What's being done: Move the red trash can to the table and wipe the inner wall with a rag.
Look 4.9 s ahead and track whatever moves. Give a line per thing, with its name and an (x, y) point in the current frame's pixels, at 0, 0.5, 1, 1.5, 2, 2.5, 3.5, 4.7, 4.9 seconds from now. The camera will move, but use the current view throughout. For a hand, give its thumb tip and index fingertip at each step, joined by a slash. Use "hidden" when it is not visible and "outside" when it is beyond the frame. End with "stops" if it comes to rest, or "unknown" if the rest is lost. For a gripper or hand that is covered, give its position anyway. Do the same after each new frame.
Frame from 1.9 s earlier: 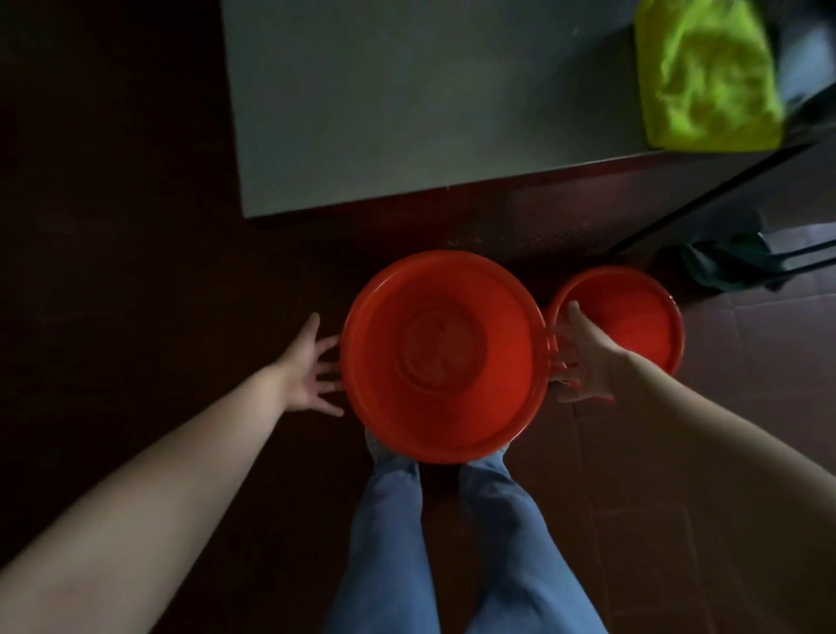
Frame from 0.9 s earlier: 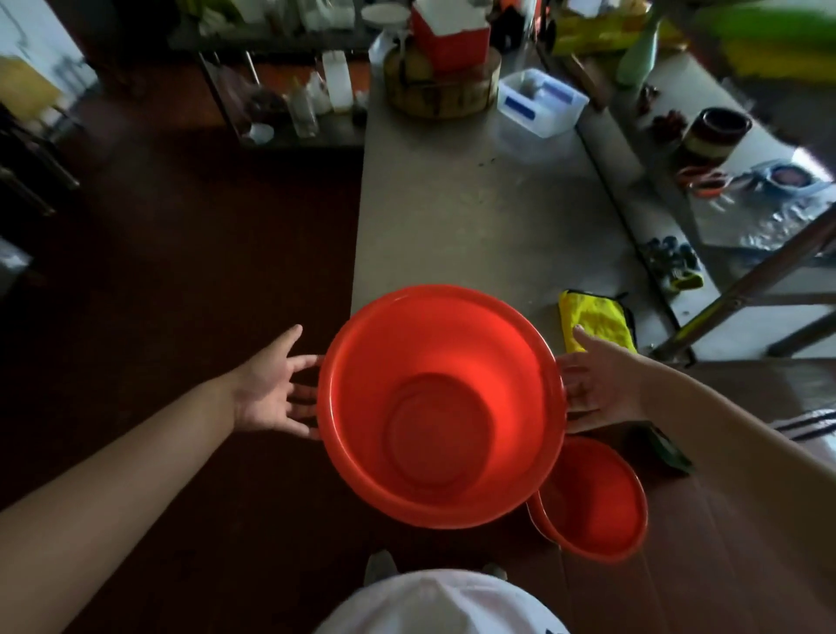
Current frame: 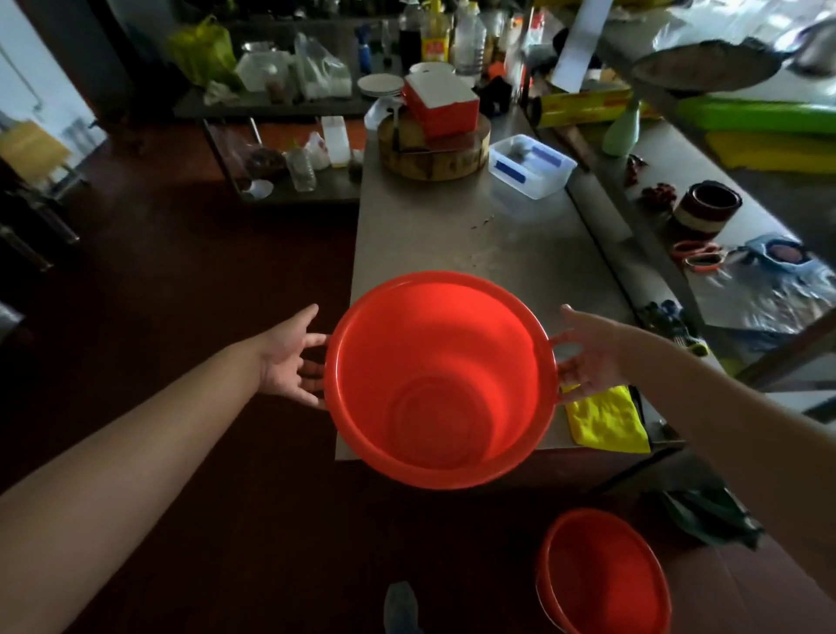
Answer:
yellow rag with black trim: (607, 418) (607, 418) (607, 418) (607, 418) (607, 401) (585, 408) (597, 334) (492, 355) (455, 413)
left hand: (319, 307)/(332, 341) (334, 287)/(332, 323) (424, 227)/(420, 256) (633, 245)/(621, 275) (604, 379)/(614, 379) (593, 424)/(578, 432) (650, 302)/(653, 291) (386, 445)/(395, 426) (390, 456)/(391, 436)
right hand: (561, 308)/(542, 349) (546, 297)/(533, 336) (614, 267)/(593, 309) (721, 278)/(696, 320) (670, 364)/(653, 391) (643, 412)/(629, 432) (653, 334)/(668, 324) (476, 328)/(470, 318) (459, 414)/(451, 405)

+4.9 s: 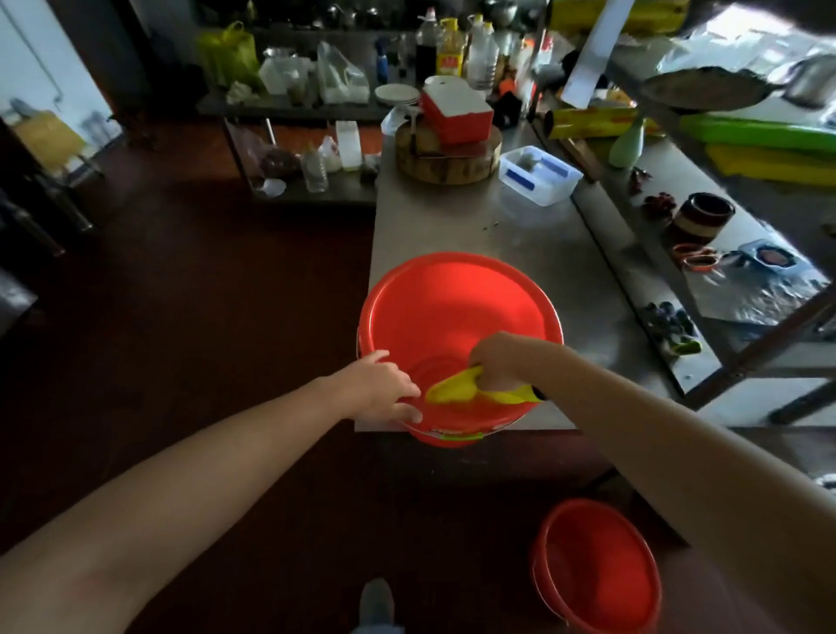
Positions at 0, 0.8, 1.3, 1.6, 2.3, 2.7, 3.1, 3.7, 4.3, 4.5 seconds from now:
red plastic bucket: (458, 346) (458, 376) (463, 330) (452, 351) (477, 376) (477, 384) (481, 389) (478, 403) (483, 379) (480, 371)
yellow rag with black trim: (473, 388) (500, 438) (503, 394) (491, 413) (478, 422) (464, 431) (434, 423) (472, 432) (478, 444) (475, 444)
left hand: (422, 413)/(420, 399) (414, 484)/(419, 461) (414, 427)/(409, 416) (403, 458)/(396, 430) (415, 471)/(400, 434) (408, 476)/(399, 443) (413, 480)/(402, 451) (406, 491)/(397, 461) (424, 477)/(407, 441) (424, 469)/(405, 431)
right hand: (485, 377)/(476, 372) (493, 474)/(460, 455) (497, 451)/(478, 433) (495, 465)/(483, 456) (443, 436)/(452, 437) (440, 431)/(448, 424) (408, 424)/(404, 409) (438, 425)/(449, 414) (446, 464)/(461, 438) (474, 508)/(462, 441)

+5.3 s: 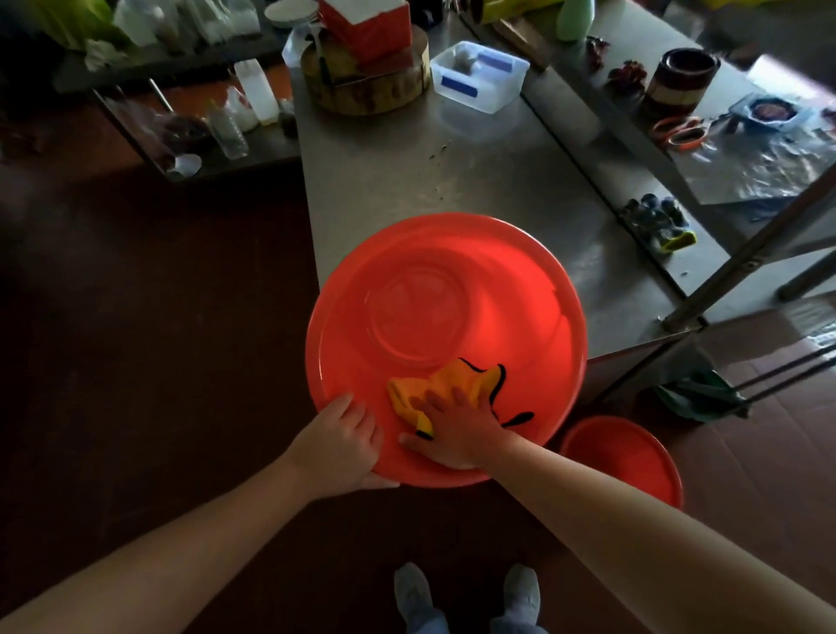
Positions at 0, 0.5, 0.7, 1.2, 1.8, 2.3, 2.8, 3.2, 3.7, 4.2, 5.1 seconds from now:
red plastic bucket: (447, 348) (453, 356) (455, 345) (452, 339) (465, 348) (450, 330) (450, 326) (447, 319) (457, 331) (474, 329) (486, 339)
yellow rag with black trim: (447, 390) (483, 357) (443, 385) (492, 365) (502, 389) (459, 405) (445, 366) (444, 362) (472, 402) (469, 367) (492, 395)
left hand: (391, 483)/(358, 430) (396, 484)/(364, 429) (407, 481)/(374, 430) (424, 483)/(378, 444) (414, 486)/(372, 443) (412, 473)/(370, 433) (415, 468)/(376, 442) (426, 470)/(385, 445) (422, 475)/(380, 441) (428, 475)/(389, 445) (399, 456)/(386, 417)
right hand: (401, 437)/(412, 394) (447, 413)/(456, 383) (394, 415)/(410, 389) (457, 421)/(465, 389) (466, 455)/(478, 412) (429, 440)/(435, 425) (414, 392)/(418, 379) (415, 389)/(420, 374) (443, 452)/(443, 414) (445, 399)/(447, 381) (463, 431)/(465, 401)

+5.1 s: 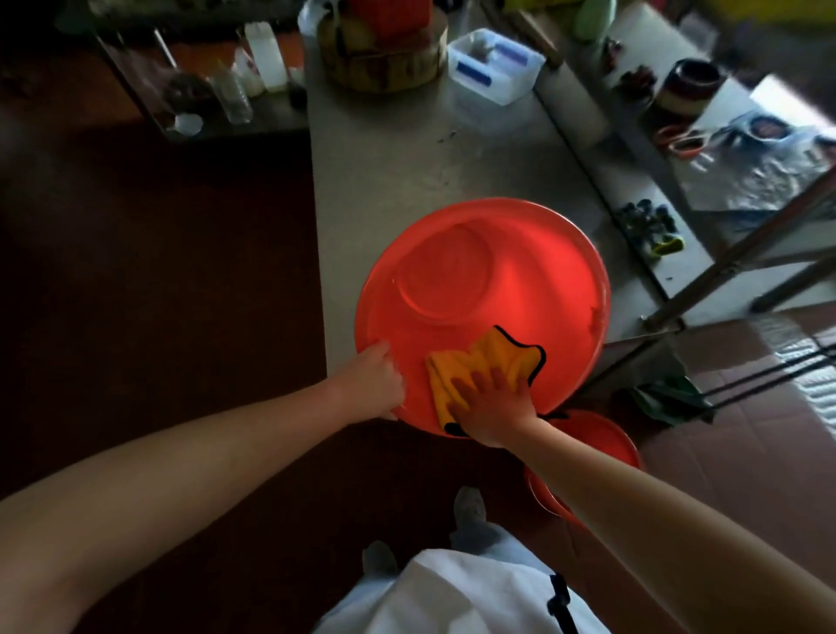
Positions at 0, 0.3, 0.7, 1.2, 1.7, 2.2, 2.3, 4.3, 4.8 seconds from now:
red plastic bucket: (482, 316) (479, 304) (476, 298) (467, 288) (456, 277) (441, 271) (443, 275) (452, 276) (469, 280)
yellow rag with black trim: (482, 371) (490, 370) (475, 332) (465, 319) (468, 350) (453, 345) (455, 349) (460, 279) (433, 305)
left hand: (389, 419)/(379, 382) (397, 410)/(386, 372) (395, 404)/(380, 370) (386, 392)/(374, 356) (351, 342)/(344, 325) (376, 380)/(378, 353) (379, 379)/(386, 356) (395, 367)/(392, 368) (397, 369)/(392, 366)
right hand: (451, 402)/(456, 375) (457, 402)/(463, 378) (448, 360)/(453, 346) (437, 347)/(444, 333) (447, 415)/(449, 361) (465, 402)/(438, 354) (467, 403)/(442, 355) (446, 269)/(437, 283) (394, 326)/(392, 314)

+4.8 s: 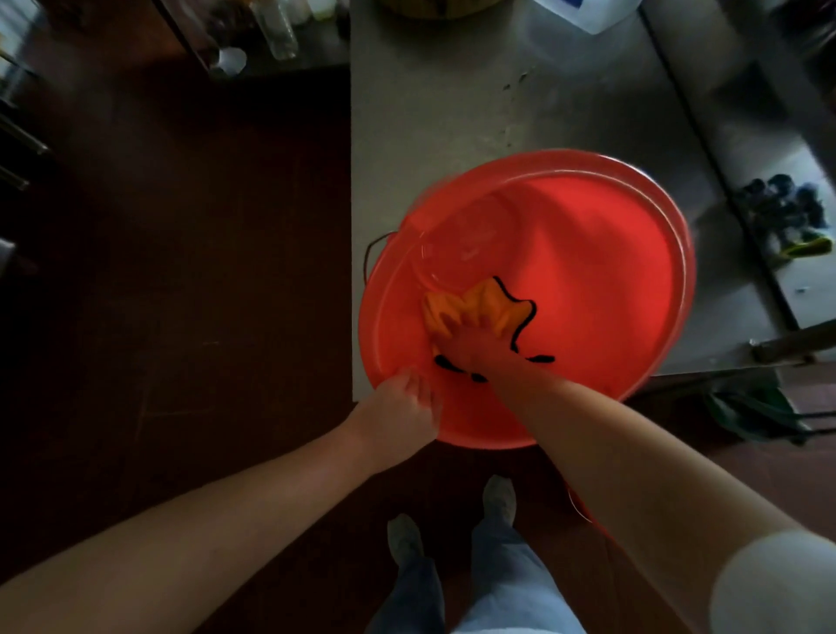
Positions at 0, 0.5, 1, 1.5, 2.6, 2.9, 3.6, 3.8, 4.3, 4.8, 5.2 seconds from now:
red plastic bucket: (525, 298) (511, 296) (512, 312) (516, 302) (500, 300) (504, 294) (508, 286) (508, 283) (499, 289) (510, 280) (510, 280)
yellow rag with black trim: (477, 315) (529, 313) (555, 333) (511, 375) (498, 350) (508, 356) (513, 296) (527, 316) (501, 372) (504, 372) (523, 368)
left hand: (424, 406)/(419, 396) (420, 397)/(418, 382) (409, 401)/(405, 398) (415, 394)/(406, 394) (396, 382)/(390, 374) (400, 378)/(390, 367) (401, 369)/(405, 354) (410, 368)/(405, 355) (359, 305)/(357, 320) (433, 406)/(436, 369) (397, 366)/(407, 345)
right hand: (426, 339)/(426, 319) (490, 348)/(502, 323) (516, 381)/(524, 352) (464, 408)/(477, 376) (457, 383)/(469, 353) (465, 393)/(478, 361) (480, 328)/(488, 306) (490, 358)/(496, 331) (502, 447)/(487, 381) (520, 435)/(493, 373) (546, 435)/(515, 373)

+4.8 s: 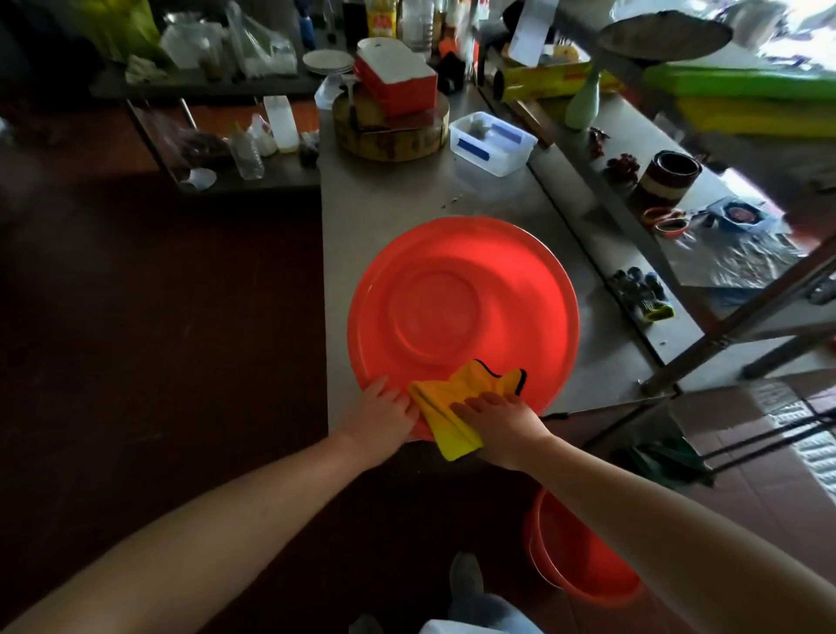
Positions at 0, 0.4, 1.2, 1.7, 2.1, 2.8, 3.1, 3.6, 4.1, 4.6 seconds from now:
red plastic bucket: (462, 328) (462, 329) (490, 344) (495, 339) (486, 353) (488, 366) (490, 365) (477, 359) (487, 347) (481, 347)
yellow rag with black trim: (464, 401) (477, 397) (480, 367) (480, 368) (510, 346) (525, 377) (509, 405) (519, 393) (486, 387) (471, 364)
left hand: (411, 428)/(411, 401) (381, 398)/(387, 384) (405, 445)/(415, 432) (424, 409)/(429, 401) (417, 429)/(427, 408) (423, 454)/(428, 419) (422, 471)/(414, 429) (418, 463)/(409, 420) (425, 457)/(415, 419) (411, 463)/(402, 427)
right hand: (481, 451)/(455, 403) (501, 449)/(472, 403) (434, 385)/(443, 368) (438, 389)/(445, 370) (483, 377)/(485, 346) (498, 425)/(494, 390) (469, 448)/(474, 418) (487, 439)/(490, 409) (451, 414)/(454, 395) (442, 391)/(449, 375)

